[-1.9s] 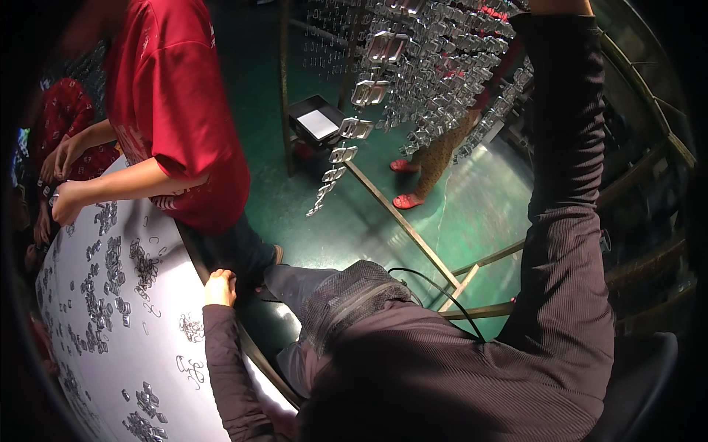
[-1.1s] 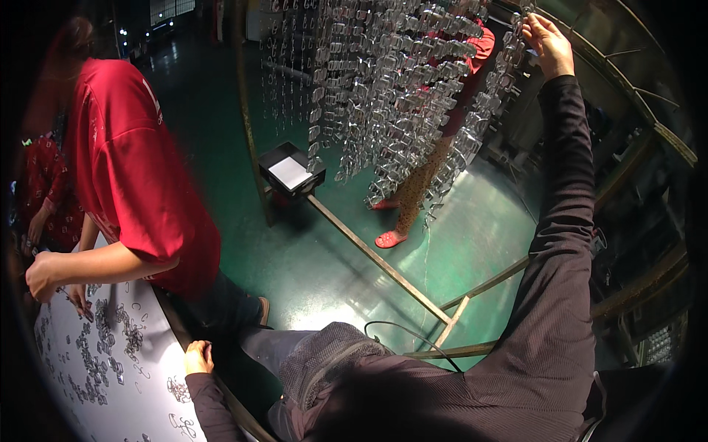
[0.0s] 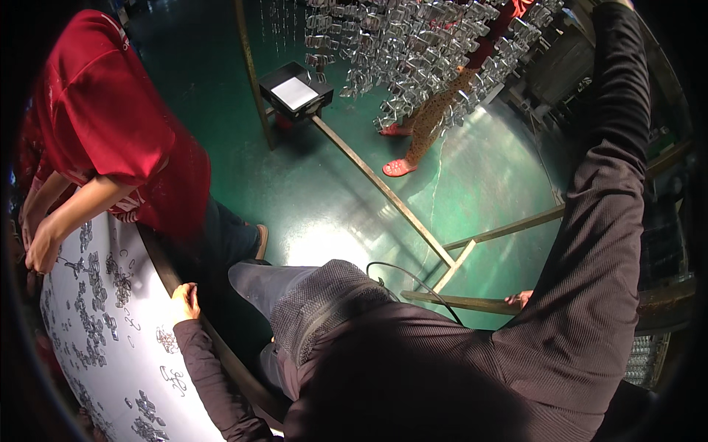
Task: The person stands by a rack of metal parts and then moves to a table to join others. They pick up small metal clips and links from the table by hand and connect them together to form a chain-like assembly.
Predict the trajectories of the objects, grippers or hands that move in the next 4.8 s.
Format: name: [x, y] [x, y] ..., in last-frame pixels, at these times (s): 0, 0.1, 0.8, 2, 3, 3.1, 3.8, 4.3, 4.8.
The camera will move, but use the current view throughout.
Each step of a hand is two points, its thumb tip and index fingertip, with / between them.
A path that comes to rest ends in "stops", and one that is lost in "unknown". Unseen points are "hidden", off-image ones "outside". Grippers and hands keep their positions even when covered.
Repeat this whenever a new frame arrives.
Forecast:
silver metal buckle: hidden hidden hidden [449, 155] [425, 172] [404, 176] [395, 168] [414, 173] [457, 155]
left hand: [192, 288]/[192, 286] [192, 288]/[192, 285] [188, 291]/[188, 289] [188, 289]/[188, 286] [189, 289]/[189, 286] [189, 288]/[189, 285] [192, 285]/[191, 283] [203, 283]/[201, 285] [403, 162]/[407, 156]

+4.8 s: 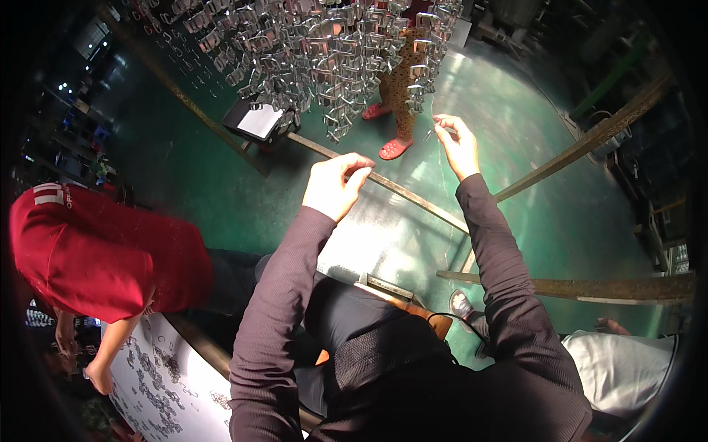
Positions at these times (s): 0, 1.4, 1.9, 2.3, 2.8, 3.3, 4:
long chain of metal buckles: [431, 44] [414, 60] [409, 65] [406, 66] [422, 69] stops
silver metal buckle: [430, 133] [403, 122] hidden hidden hidden hidden hidden
left hand: [364, 174]/[368, 165] [399, 111]/[395, 108] [397, 112]/[390, 109] [397, 111]/[388, 110] [400, 123]/[401, 120] [406, 118]/[405, 112] [408, 114]/[407, 107]
right hand: [437, 129]/[439, 127] [404, 128]/[407, 126] [400, 128]/[402, 124] [401, 128]/[404, 125] [404, 132]/[407, 129] [408, 115]/[413, 110] [413, 118]/[414, 114]

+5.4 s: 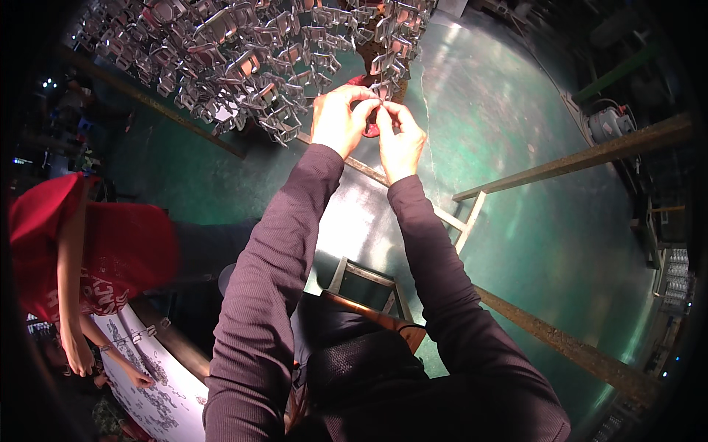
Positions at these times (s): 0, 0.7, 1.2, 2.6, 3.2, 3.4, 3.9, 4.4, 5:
long chain of metal buckles: [389, 46] [388, 47] [390, 50] outside hidden hidden hidden hidden hidden
silver metal buckle: hidden [409, 126] hidden [257, 292] [197, 400] [187, 420] [196, 425] [239, 425] [238, 398]
left hand: [372, 105]/[371, 97] [371, 103]/[368, 96] [374, 103]/[371, 97] [234, 326]/[227, 313] [185, 407]/[175, 404] [188, 426]/[184, 415] [202, 432]/[197, 421] [242, 432]/[241, 424] [242, 404]/[240, 402]
right hand: [380, 110]/[382, 106] [418, 114]/[412, 110] [373, 122]/[374, 117] [246, 261]/[230, 281] [152, 390]/[163, 389] [175, 423]/[167, 417] [185, 425]/[187, 422] [190, 379]/[187, 373] [177, 381]/[174, 385]

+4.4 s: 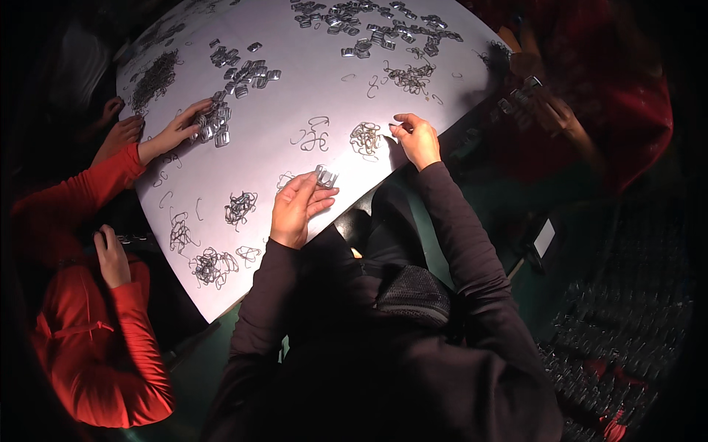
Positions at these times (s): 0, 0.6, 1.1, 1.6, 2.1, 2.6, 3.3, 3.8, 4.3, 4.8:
silver metal buckle: [325, 177] [364, 198] [365, 199] [364, 198] [362, 201] [353, 156] [393, 119] hidden hidden hidden
silver metal buckle: hidden hidden hidden hidden hidden hidden hidden [271, 91] [334, 94] [327, 87]
small wire hook: hidden hidden hidden hidden [367, 86] [371, 103] [406, 112] [393, 119] [339, 109] [328, 105]
left hand: [313, 177]/[322, 177] [353, 198]/[354, 193] [352, 200]/[354, 195] [352, 200]/[354, 194] [351, 199]/[353, 196] [343, 161]/[344, 158] [333, 119]/[331, 114] [274, 92]/[270, 93] [325, 106]/[324, 99] [316, 96]/[314, 90]
right hand: [394, 128]/[397, 122] [387, 93]/[381, 82] [366, 100]/[371, 99] [359, 75]/[365, 65] [372, 83]/[375, 80] [374, 105]/[373, 107] [407, 119]/[407, 116] [403, 119]/[399, 115] [346, 110]/[350, 106] [334, 108]/[340, 105]

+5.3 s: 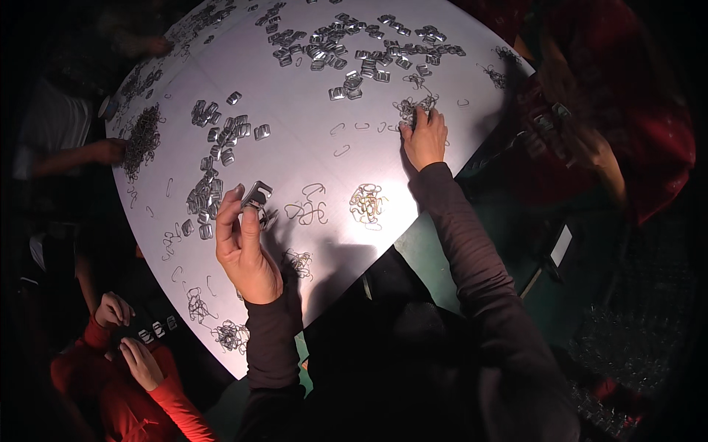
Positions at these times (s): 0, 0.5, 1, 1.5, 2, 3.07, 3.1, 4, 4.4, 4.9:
silver metal buckle: [258, 197] [285, 227] [276, 235] [306, 207] [345, 192] [346, 218] [345, 217] hidden hidden hidden
silver metal buckle: hidden hidden hidden hidden hidden [287, 162] [298, 163] [304, 205] [388, 293] [386, 311]
small wire hook: hidden hidden [341, 116] [332, 145] [346, 182] [350, 197] [347, 195] hidden hidden hidden
left hand: [247, 212]/[243, 197] [273, 241]/[271, 229] [265, 249]/[263, 237] [305, 223]/[295, 214] [340, 207]/[331, 200] [282, 163]/[283, 162] [288, 166]/[288, 164] [302, 228]/[295, 217] [386, 306]/[380, 294] [385, 320]/[379, 312]
right hand: [406, 126]/[415, 109] [412, 107]/[410, 101] [347, 116]/[349, 109] [340, 142]/[338, 150] [353, 182]/[353, 182] [357, 203]/[356, 194] [354, 201]/[353, 193] [355, 115]/[360, 113] [357, 103]/[359, 97] [367, 95]/[368, 93]

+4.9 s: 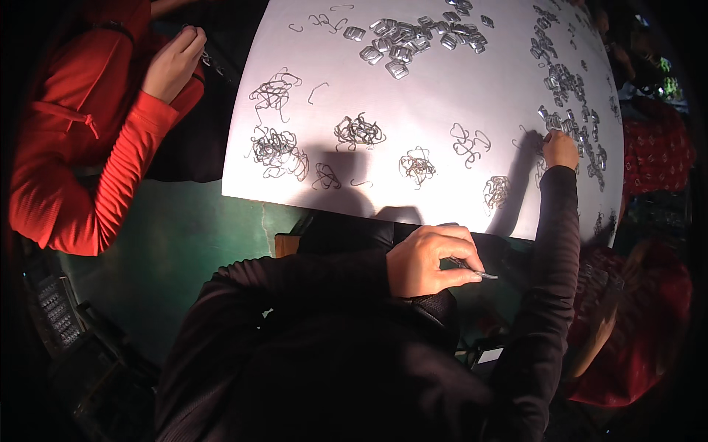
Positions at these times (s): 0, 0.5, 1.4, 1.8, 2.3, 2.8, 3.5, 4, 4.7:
silver metal buckle: [485, 275] [451, 271] [452, 250] [454, 251] [457, 251] [477, 251] [513, 281] [516, 284] [523, 274]
small wire hook: hidden hidden hidden hidden [510, 146] [503, 257] [522, 282] [528, 290] [522, 283]
left hand: [474, 281]/[478, 270] [440, 275]/[445, 267] [442, 251]/[449, 247] [442, 252]/[449, 248] [446, 250]/[455, 246] [465, 253]/[468, 243] [472, 410]/[470, 422] [486, 427]/[490, 437] [545, 112]/[548, 107]
right hand: [550, 138]/[551, 137] [359, 108]/[358, 99] [528, 141]/[534, 138] [553, 155]/[551, 150] [516, 147]/[519, 148] [510, 258]/[508, 255] [516, 288]/[519, 285] [524, 296]/[526, 294] [520, 287]/[522, 287]

